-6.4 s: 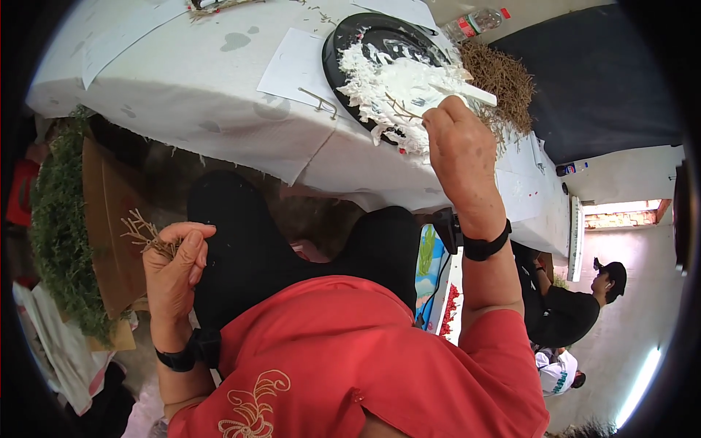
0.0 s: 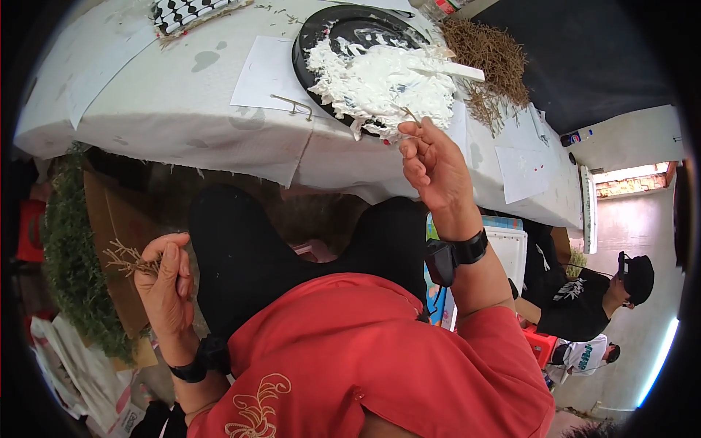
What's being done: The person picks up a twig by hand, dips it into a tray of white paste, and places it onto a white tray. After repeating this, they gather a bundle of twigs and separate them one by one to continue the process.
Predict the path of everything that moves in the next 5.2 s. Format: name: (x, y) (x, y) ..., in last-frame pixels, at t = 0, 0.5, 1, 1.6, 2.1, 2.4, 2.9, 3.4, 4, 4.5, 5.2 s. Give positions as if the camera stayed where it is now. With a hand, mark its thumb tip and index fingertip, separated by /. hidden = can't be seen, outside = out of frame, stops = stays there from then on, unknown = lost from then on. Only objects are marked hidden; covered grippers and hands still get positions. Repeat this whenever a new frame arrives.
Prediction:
bundle of brown twigs: hidden hidden (133, 261) (132, 261) (133, 259) (133, 258) (135, 258) (126, 255) (160, 220) (253, 190) (292, 243)
small branched twig: (407, 113) (425, 103) (406, 115) (415, 106) (446, 105) (456, 103) (463, 98) (515, 120) (519, 168) (516, 174) (500, 197)
right hand: (425, 118)/(406, 131) (430, 118)/(424, 127) (420, 133)/(427, 137) (432, 113)/(425, 131) (447, 113)/(442, 125) (460, 115)/(454, 121) (462, 110)/(457, 121) (521, 124)/(512, 127) (518, 177)/(517, 180) (477, 168)/(477, 160) (320, 218)/(315, 215)

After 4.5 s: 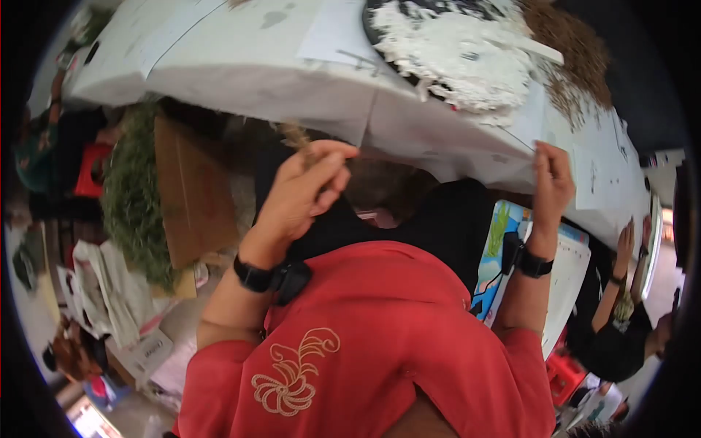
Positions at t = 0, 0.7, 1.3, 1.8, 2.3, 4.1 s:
bundle of brown twigs: (298, 140) (330, 196) (312, 194) (312, 196) (306, 171) (255, 184)
small branched twig: (583, 169) (553, 174) hidden hidden hidden hidden
small branched twig: hidden (345, 176) (356, 177) (362, 185) (339, 145) (483, 62)
left hand: (331, 153)/(349, 154) (350, 197)/(361, 211) (331, 187)/(342, 207) (336, 182)/(343, 197) (331, 164)/(341, 167) (265, 184)/(274, 190)
right hand: (542, 152)/(543, 144) (359, 173)/(356, 170) (389, 166)/(389, 168) (383, 174)/(385, 179) (356, 184)/(356, 178) (513, 79)/(510, 73)

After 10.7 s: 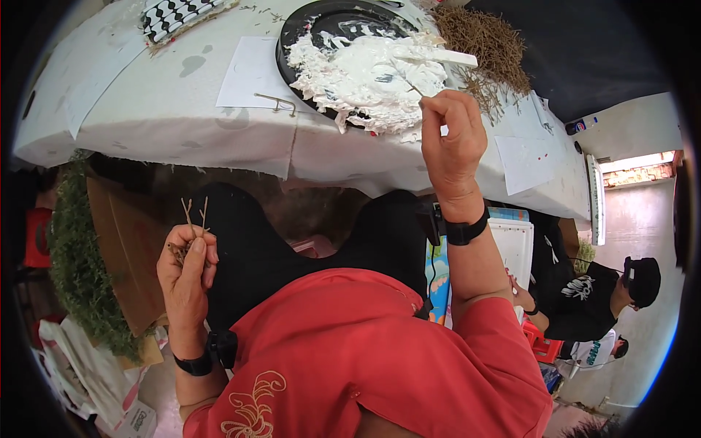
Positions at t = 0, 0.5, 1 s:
small branched twig: (409, 81) (418, 82) (402, 104)
right hand: (432, 105)/(433, 103) (436, 105)/(446, 100) (419, 118)/(426, 111)

